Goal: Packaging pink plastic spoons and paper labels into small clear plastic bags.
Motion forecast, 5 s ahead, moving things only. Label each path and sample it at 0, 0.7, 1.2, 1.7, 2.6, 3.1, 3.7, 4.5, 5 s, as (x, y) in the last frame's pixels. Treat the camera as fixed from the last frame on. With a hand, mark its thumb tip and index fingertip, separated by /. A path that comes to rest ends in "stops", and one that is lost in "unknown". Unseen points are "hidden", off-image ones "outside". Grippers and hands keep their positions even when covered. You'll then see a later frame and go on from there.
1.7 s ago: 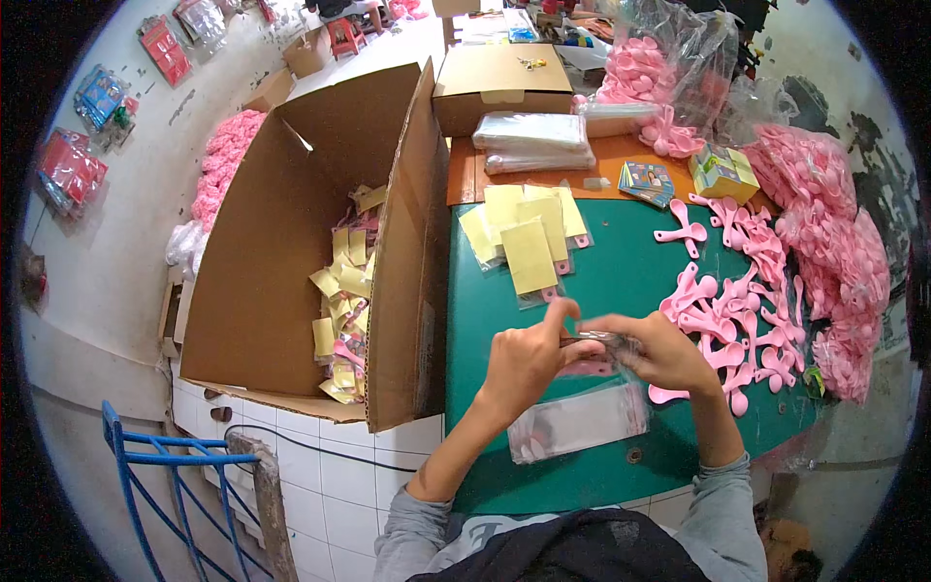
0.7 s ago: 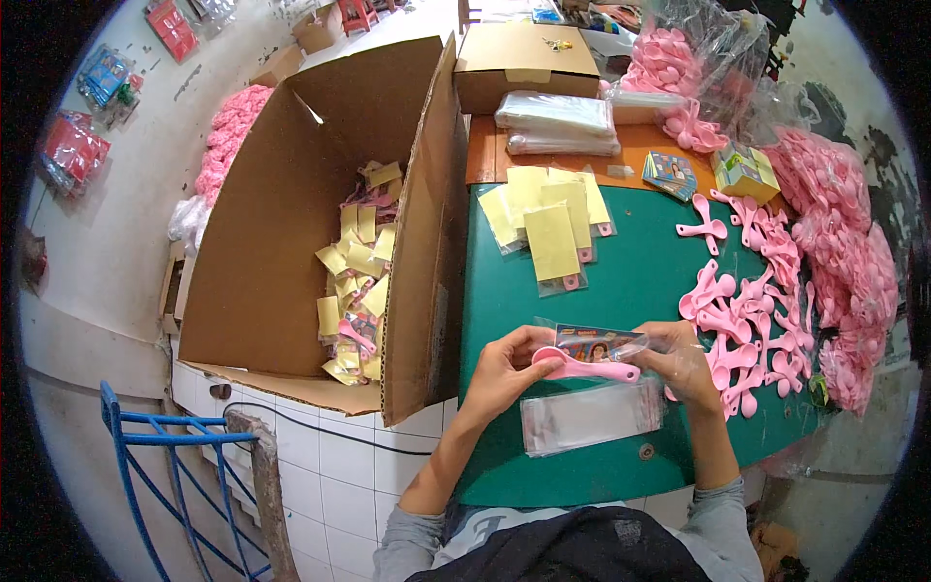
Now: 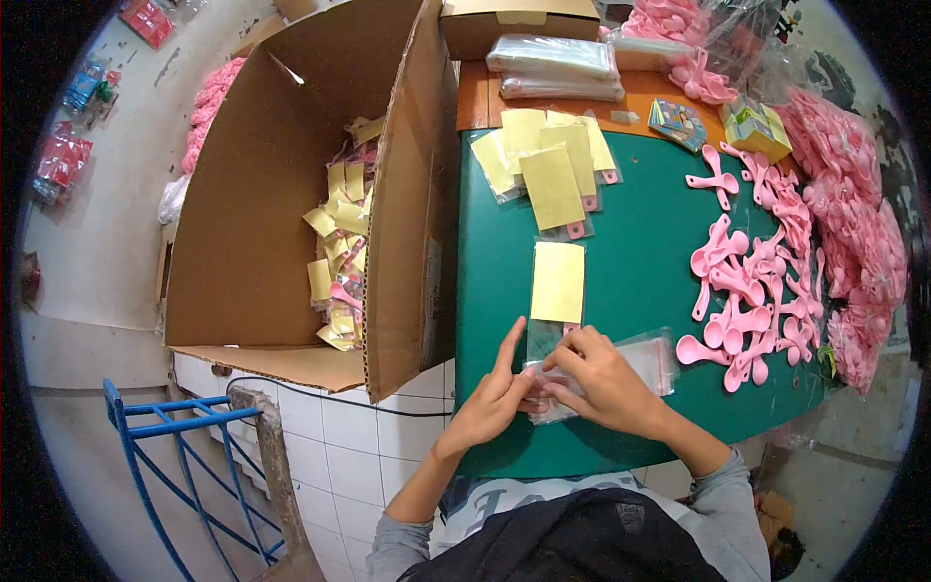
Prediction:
yellow-backed picture card: (557, 282) (543, 280) (551, 287) (545, 289) (555, 301) (556, 302) (569, 254) (594, 194) (594, 194)
small clear plastic bag: (556, 298) (545, 296) (552, 302) (548, 305) (558, 311) (558, 308) (571, 265) (597, 203) (597, 203)
pink plastic spoon: (569, 326) (564, 327) (564, 332) (565, 336) (581, 345) (582, 348) (598, 302) (620, 234) (620, 234)
pink plastic spoon: hidden hidden hidden hidden hidden hidden hidden (700, 221) (671, 324)
left hand: (529, 365)/(516, 318) (535, 336)/(532, 289) (540, 367)/(537, 311) (534, 357)/(534, 311) (544, 368)/(542, 355) (552, 359)/(543, 350) (561, 300)/(552, 249) (606, 357)/(608, 340) (605, 344)/(601, 333)
right hand: (552, 386)/(554, 364) (631, 410)/(631, 393) (562, 389)/(568, 368) (589, 403)/(589, 384) (594, 360)/(600, 347) (590, 340)/(596, 341) (612, 288)/(605, 254) (688, 230)/(701, 222) (693, 302)/(686, 294)

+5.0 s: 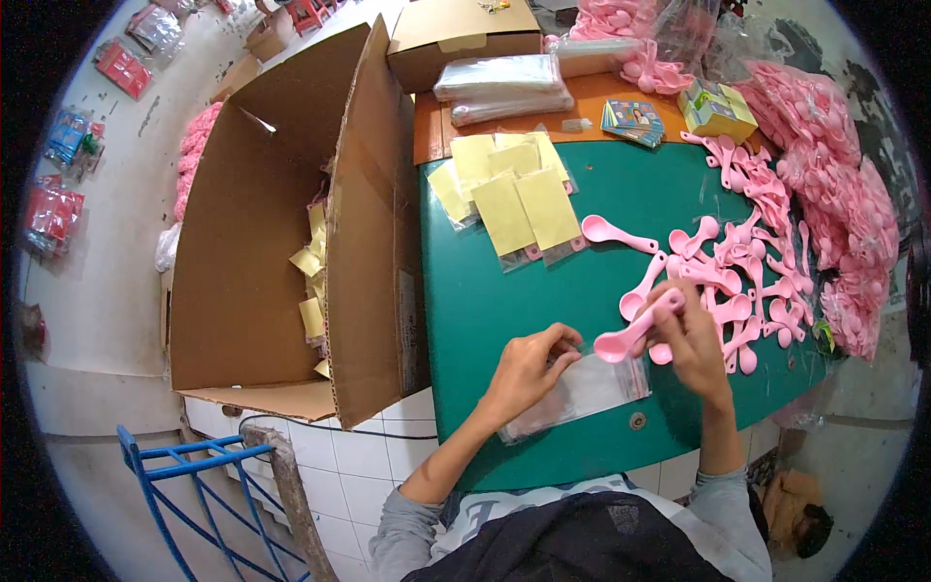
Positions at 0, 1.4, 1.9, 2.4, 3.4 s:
yellow-backed picture card: hidden (637, 122) (590, 189) (578, 340) (534, 299)
small clear plastic bag: (579, 378) (550, 366) (532, 317) (572, 350) (541, 310)
pink plastic spoon: (637, 327) (537, 354) (523, 351) (556, 363) (566, 335)
left hand: (578, 353)/(574, 343) (503, 346)/(536, 341) (504, 299)/(521, 284) (561, 338)/(562, 293) (509, 355)/(483, 305)
right hand: (657, 302)/(650, 295) (637, 101)/(641, 104) (619, 170)/(619, 154) (591, 346)/(590, 324) (567, 351)/(570, 330)

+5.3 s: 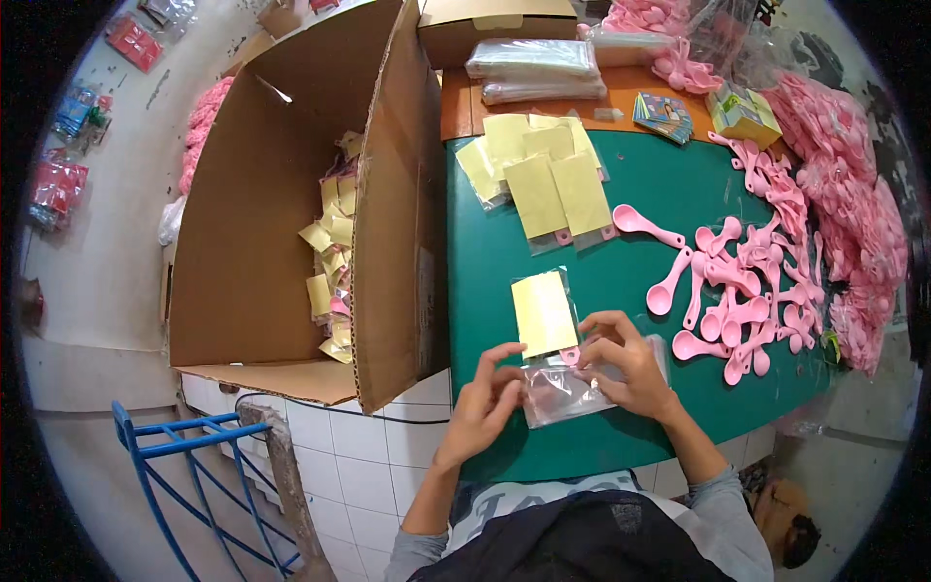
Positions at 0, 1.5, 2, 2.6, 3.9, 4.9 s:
yellow-backed picture card: (544, 313) (544, 316) (541, 324) (499, 220) stops
small clear plastic bag: (548, 329) (547, 325) (544, 331) (504, 228) stops
pink plastic spoon: (570, 354) (571, 362) (568, 366) (535, 251) stops
small clear plastic bag: hidden hidden hidden (597, 375) (587, 330) (575, 338)
pink plastic spoon: (646, 226) (646, 226) (646, 226) (654, 219) (624, 310) (563, 345)
left hand: (526, 380)/(534, 356) (534, 346)/(515, 317) (527, 329)/(507, 300) (624, 341)/(621, 320) (586, 325)/(582, 294) (535, 314)/(567, 321)
right hand: (581, 371)/(585, 359) (577, 350)/(579, 335) (579, 353)/(574, 316) (678, 248)/(680, 233) (667, 276)/(665, 266) (671, 108)/(685, 112)

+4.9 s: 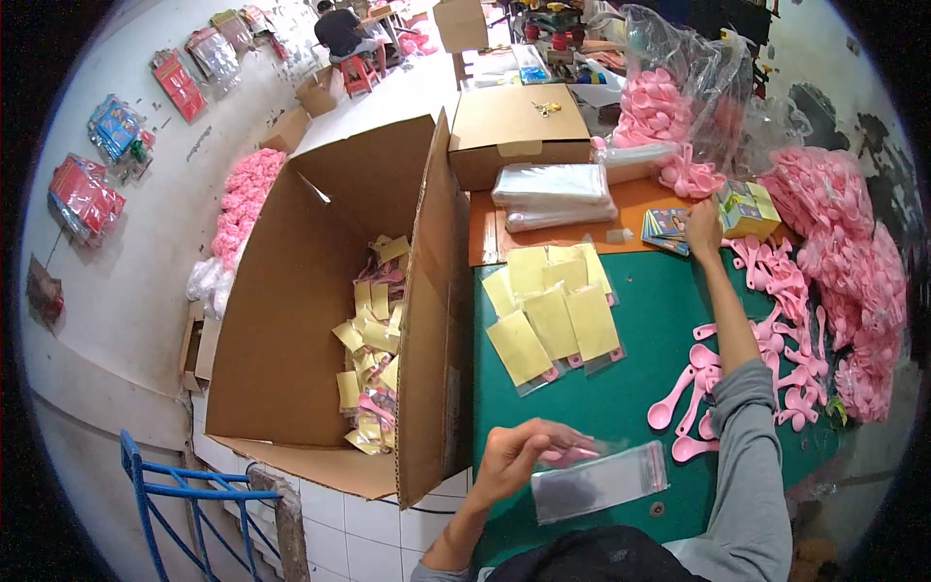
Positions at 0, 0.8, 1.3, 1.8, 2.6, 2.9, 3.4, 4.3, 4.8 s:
yellow-backed picture card: (668, 224) (688, 220) (635, 419) (617, 429) (593, 447) (593, 450) (576, 411) (569, 423) (560, 428)
small clear plastic bag: (579, 450) (593, 430) (590, 447) (609, 441) (598, 454) (603, 459) (581, 426) (568, 440) (561, 442)
pink plastic spoon: (570, 454) (579, 456) (578, 463) (597, 460) (582, 465) (591, 471) (597, 447) (578, 466) (571, 470)
left hand: (545, 433)/(574, 434) (566, 415)/(591, 419) (575, 426)/(590, 428) (603, 439)/(610, 399) (561, 467)/(561, 423) (563, 469)/(558, 421) (550, 487)/(547, 449) (548, 471)/(523, 424) (541, 477)/(553, 467)
right hand: (678, 211)/(691, 213) (718, 215)/(720, 204) (675, 401)/(662, 392) (624, 442)/(626, 428) (615, 457)/(614, 445) (621, 452)/(621, 446) (586, 501)/(584, 485) (583, 538)/(586, 526) (631, 467)/(621, 430)

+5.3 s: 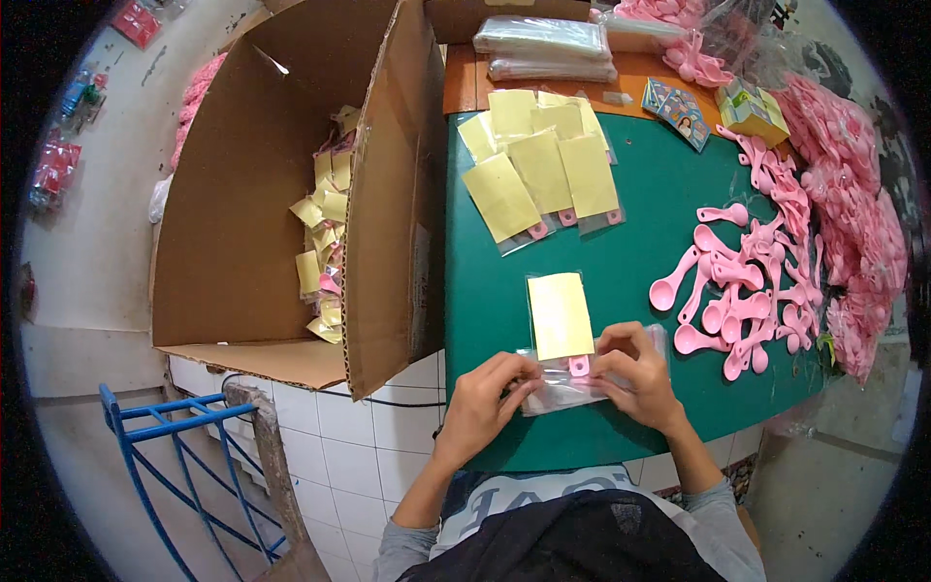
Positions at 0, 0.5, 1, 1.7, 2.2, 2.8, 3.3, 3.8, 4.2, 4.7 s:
yellow-backed picture card: (560, 314) (558, 309) (556, 308) (534, 189) (508, 177) stops
small clear plastic bag: (561, 329) (561, 320) (558, 320) (540, 202) (515, 184) stops
pink plastic spoon: (577, 365) (582, 358) (577, 359) (571, 233) (549, 205) stops
yellow-backed picture card: hidden hidden hidden hidden hidden hidden hidden (686, 103) (686, 103) (669, 137)
small clear plastic bag: hidden hidden hidden hidden (598, 363) (606, 323) (600, 319) (612, 315) (593, 325) (581, 315)
pink plastic spoon: hidden hidden hidden hidden (716, 236) (686, 287) (668, 298) (639, 303) (590, 328) (565, 319)
left hand: (537, 380)/(531, 368) (546, 370)/(537, 367) (537, 361)/(526, 349) (533, 249)/(518, 208) (623, 344)/(625, 324) (596, 303)/(586, 287) (601, 314)/(596, 283) (596, 310)/(606, 294) (580, 322)/(599, 317) (553, 290)/(584, 280)
right hand: (589, 378)/(593, 365) (589, 354)/(591, 357) (590, 350)/(596, 348) (636, 271)/(630, 231) (710, 276)/(699, 256) (693, 313)/(690, 287) (681, 306)/(681, 288) (661, 296)/(663, 266) (636, 322)/(599, 263) (688, 136)/(690, 126)

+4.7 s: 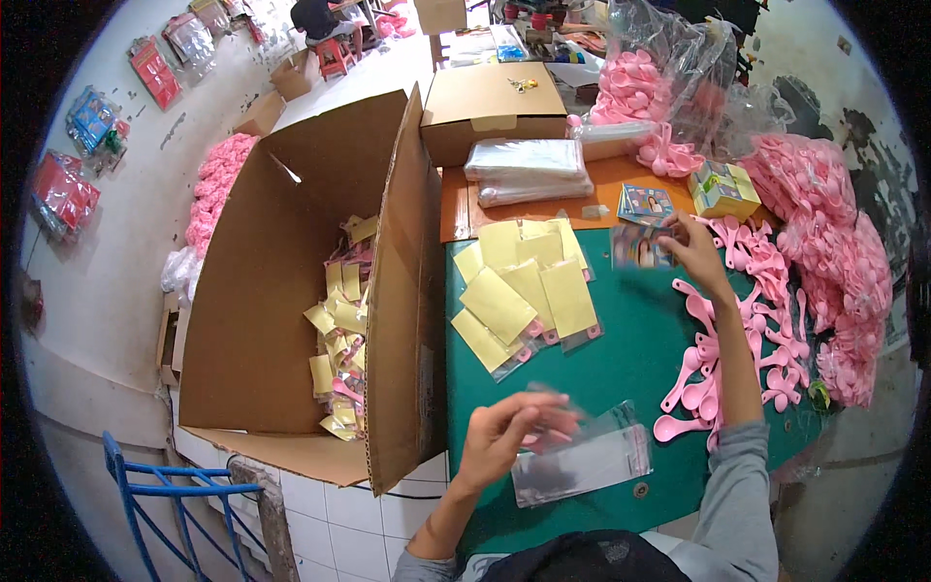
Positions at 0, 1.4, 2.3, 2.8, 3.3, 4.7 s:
yellow-backed picture card: (642, 246) (589, 447) (554, 404) (555, 423) (561, 413) (548, 429)
small clear plastic bag: (560, 422) (604, 445) (562, 413) (558, 430) (561, 422) (551, 438)
pink plastic spoon: (547, 426) (583, 458) (580, 432) (576, 442) (572, 452) (576, 468)
left hand: (536, 404)/(563, 393) (546, 453)/(535, 399) (537, 475)/(532, 434) (547, 457)/(536, 411) (544, 457)/(552, 446) (537, 474)/(526, 461)
right hand: (661, 238)/(663, 227) (613, 442)/(621, 434) (563, 487)/(562, 471) (565, 508)/(568, 497) (781, 305)/(785, 294) (584, 458)/(584, 450)

